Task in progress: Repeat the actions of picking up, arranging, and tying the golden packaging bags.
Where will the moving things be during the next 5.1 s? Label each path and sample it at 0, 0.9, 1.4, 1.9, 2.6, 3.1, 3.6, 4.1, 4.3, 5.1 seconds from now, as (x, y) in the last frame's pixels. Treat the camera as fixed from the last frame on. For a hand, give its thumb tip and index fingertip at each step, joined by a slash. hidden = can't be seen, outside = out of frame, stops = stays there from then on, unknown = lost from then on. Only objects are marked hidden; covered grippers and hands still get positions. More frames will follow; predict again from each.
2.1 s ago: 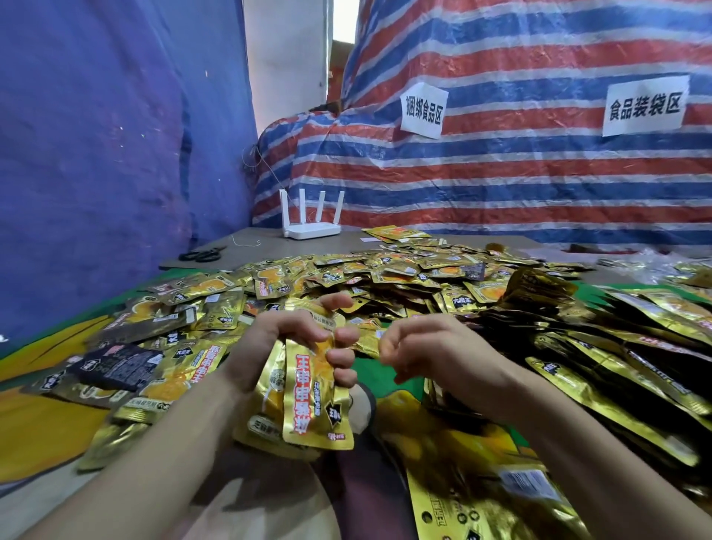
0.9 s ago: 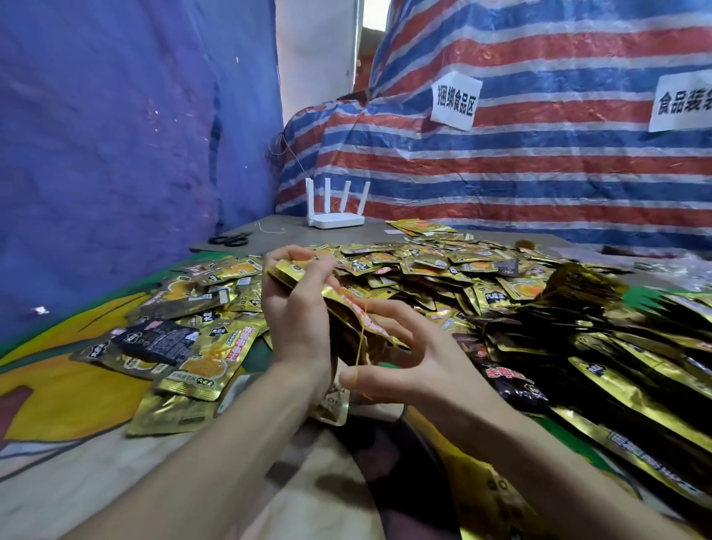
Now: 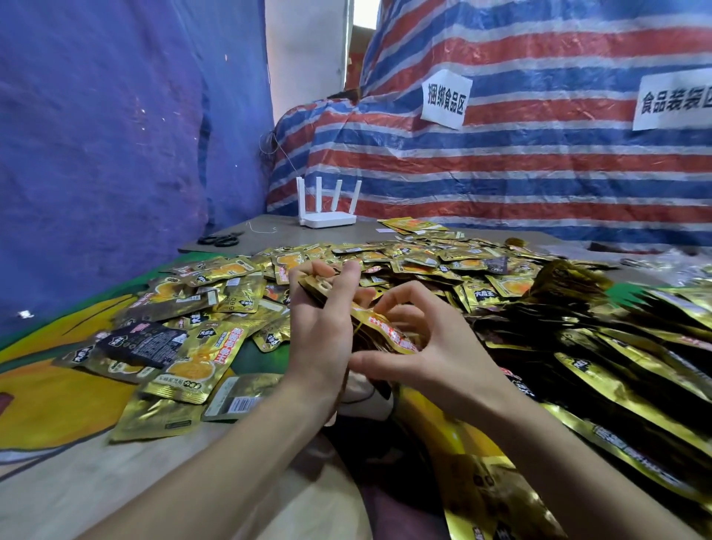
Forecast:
stack of golden snack bags: (362, 323) (590, 242) (590, 254) (601, 258) (618, 265) (618, 265) (618, 265) hidden hidden hidden
stack of golden snack bags: hidden hidden hidden hidden (310, 306) (302, 300) (311, 282) (329, 300) (315, 308) (346, 323)
left hand: (351, 260)/(337, 271) (482, 323)/(484, 312) (476, 313)/(483, 299) (407, 302)/(406, 267) (309, 337)/(302, 276) (295, 317)/(303, 293) (310, 288)/(319, 283) (322, 271)/(316, 275) (320, 267)/(328, 269) (375, 310)/(350, 268)
right hand: (346, 367)/(372, 315) (566, 256)/(607, 229) (575, 265)/(594, 262) (436, 239)/(463, 216) (321, 338)/(369, 306) (351, 333)/(372, 330) (391, 319)/(390, 300) (405, 278)/(405, 285) (401, 265)/(395, 277) (362, 261)/(324, 292)

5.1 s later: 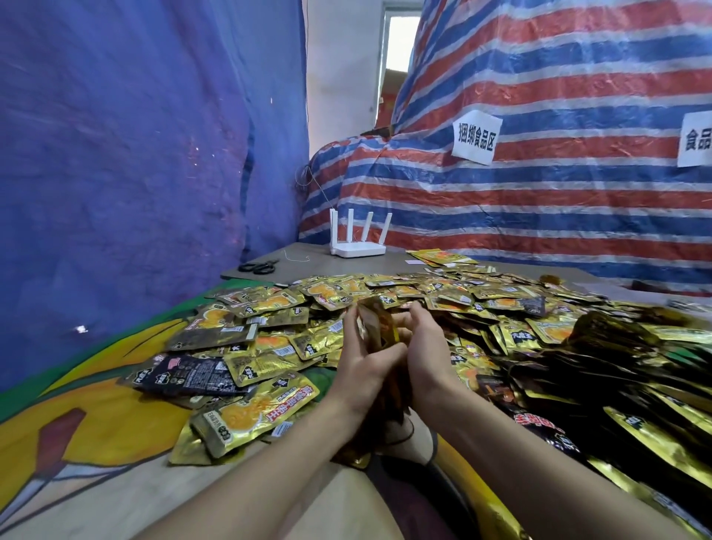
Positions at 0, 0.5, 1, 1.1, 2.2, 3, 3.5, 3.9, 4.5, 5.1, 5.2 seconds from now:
stack of golden snack bags: (385, 362) (367, 353) (366, 352) (374, 354) (510, 381) (673, 430) (636, 422) (651, 424) (634, 417) (499, 373) (464, 372)
yellow rubber band: hidden hidden hidden hidden hidden hidden hidden outside outside (616, 336) (520, 334)
left hand: (414, 350)/(389, 307) (382, 335)/(365, 291) (399, 355)/(369, 285) (405, 358)/(381, 291) (529, 426)/(564, 309) (682, 498)/outside (634, 482)/outside (651, 494)/outside (643, 477)/outside (541, 382)/(544, 281) (496, 367)/(500, 282)
right hand: (401, 301)/(366, 331) (376, 355)/(385, 334) (415, 332)/(408, 316) (414, 318)/(401, 317) (577, 391)/(577, 396) outside outside outside outside (614, 317)/(611, 324) (524, 319)/(523, 328)

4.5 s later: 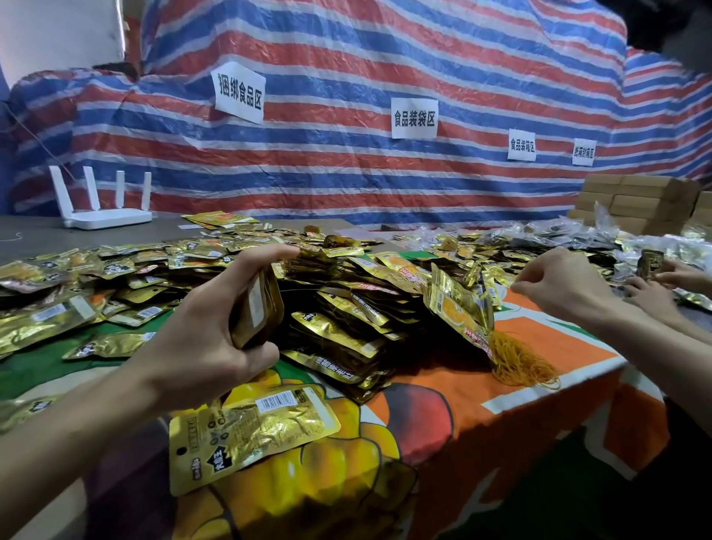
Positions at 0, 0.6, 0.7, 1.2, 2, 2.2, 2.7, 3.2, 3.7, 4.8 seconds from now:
stack of golden snack bags: (256, 308) (162, 304) (135, 312) (52, 352) (39, 339) (34, 318) (66, 332) (66, 335) (93, 339) (307, 232)
yellow rubber band: (512, 292) (256, 256) (188, 267) (126, 313) (106, 311) (63, 340) (72, 330) (57, 330) hidden hidden
left hand: (275, 348)/(304, 259) (197, 302)/(197, 219) (166, 300)/(165, 225) (83, 324)/(128, 285) (62, 307)/(43, 269) (32, 278)/outside (74, 283)/(107, 299) (76, 291)/(95, 296) (109, 291)/(110, 275) (172, 240)/(183, 219)
right hand: (512, 284)/(517, 289) (250, 241)/(253, 248) (186, 255)/(192, 263) (123, 312)/(125, 323) (73, 343)/(98, 284) (25, 384)/(52, 309) (33, 376)/(68, 312) (46, 356)/(68, 320) (79, 387)/(61, 308) (295, 222)/(303, 213)

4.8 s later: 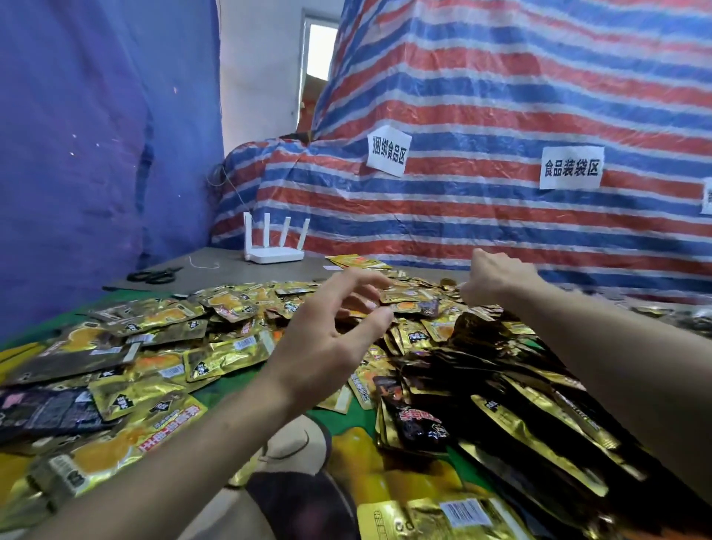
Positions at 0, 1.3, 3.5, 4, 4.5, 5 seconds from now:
stack of golden snack bags: hidden (168, 428) (94, 440) (259, 375) (315, 367) (313, 386)
left hand: (390, 310)/(396, 287) (116, 468)/(164, 376) (132, 452)/(99, 420) (272, 362)/(272, 357) (327, 366)/(304, 310) (327, 399)/(310, 337)
right hand: (465, 285)/(476, 277) (177, 471)/(253, 401) (315, 383)/(316, 367) (324, 373)/(323, 348) (352, 338)/(322, 332) (358, 330)/(313, 353)

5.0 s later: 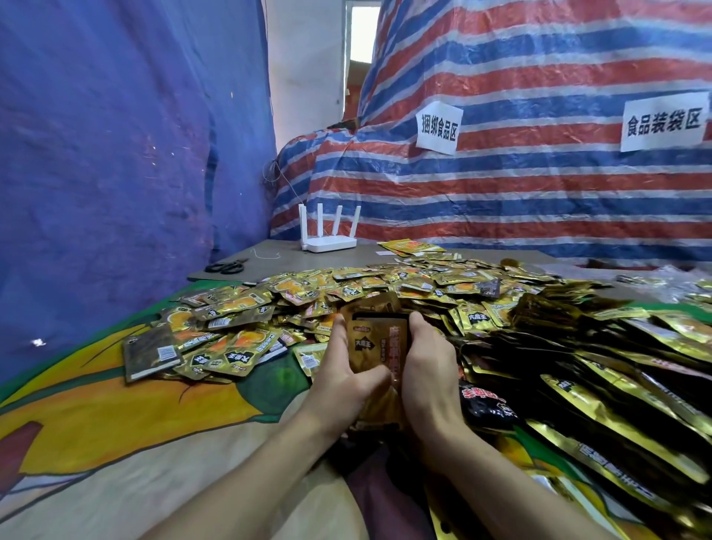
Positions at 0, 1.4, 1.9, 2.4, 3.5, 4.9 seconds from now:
stack of golden snack bags: (378, 362) (384, 349) (573, 376) (602, 401) (542, 387) (341, 356)
yellow rubber band: hidden hidden hidden outside outside (386, 354)
left hand: (392, 374)/(372, 316) (425, 347)/(416, 311) (625, 390)/(631, 347) (661, 419)/(676, 375) (591, 401)/(598, 359) (365, 365)/(384, 333)
right hand: (420, 308)/(376, 332) (436, 320)/(441, 308) outside outside outside (390, 357)/(383, 361)

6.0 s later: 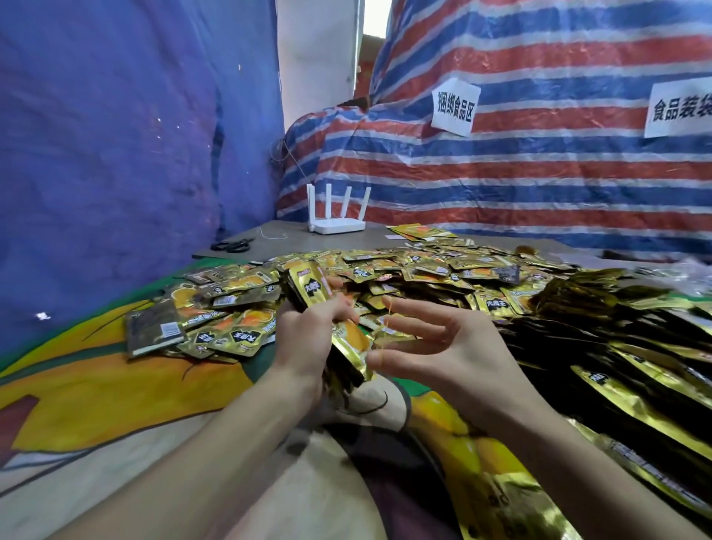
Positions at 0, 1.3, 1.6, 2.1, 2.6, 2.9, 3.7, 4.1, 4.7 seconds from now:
stack of golden snack bags: (329, 325) (359, 334) (372, 322) (420, 305) outside outside hidden hidden hidden
yellow rubber band: (379, 328) (361, 334) (374, 322) (423, 303) hidden hidden hidden hidden hidden
left hand: (351, 315)/(348, 287) (370, 300)/(376, 309) (391, 290)/(404, 298) (440, 309)/(434, 324) (515, 322)/(511, 328) (529, 349)/(515, 355) (308, 310)/(289, 297) (293, 330)/(253, 314) (262, 332)/(267, 317)
right hand: (366, 371)/(380, 302) (353, 377)/(367, 317) (356, 378)/(385, 309) (417, 354)/(441, 294) (691, 268)/outside (686, 305)/outside (532, 254)/(573, 198) (314, 349)/(369, 325) (333, 360)/(352, 351)

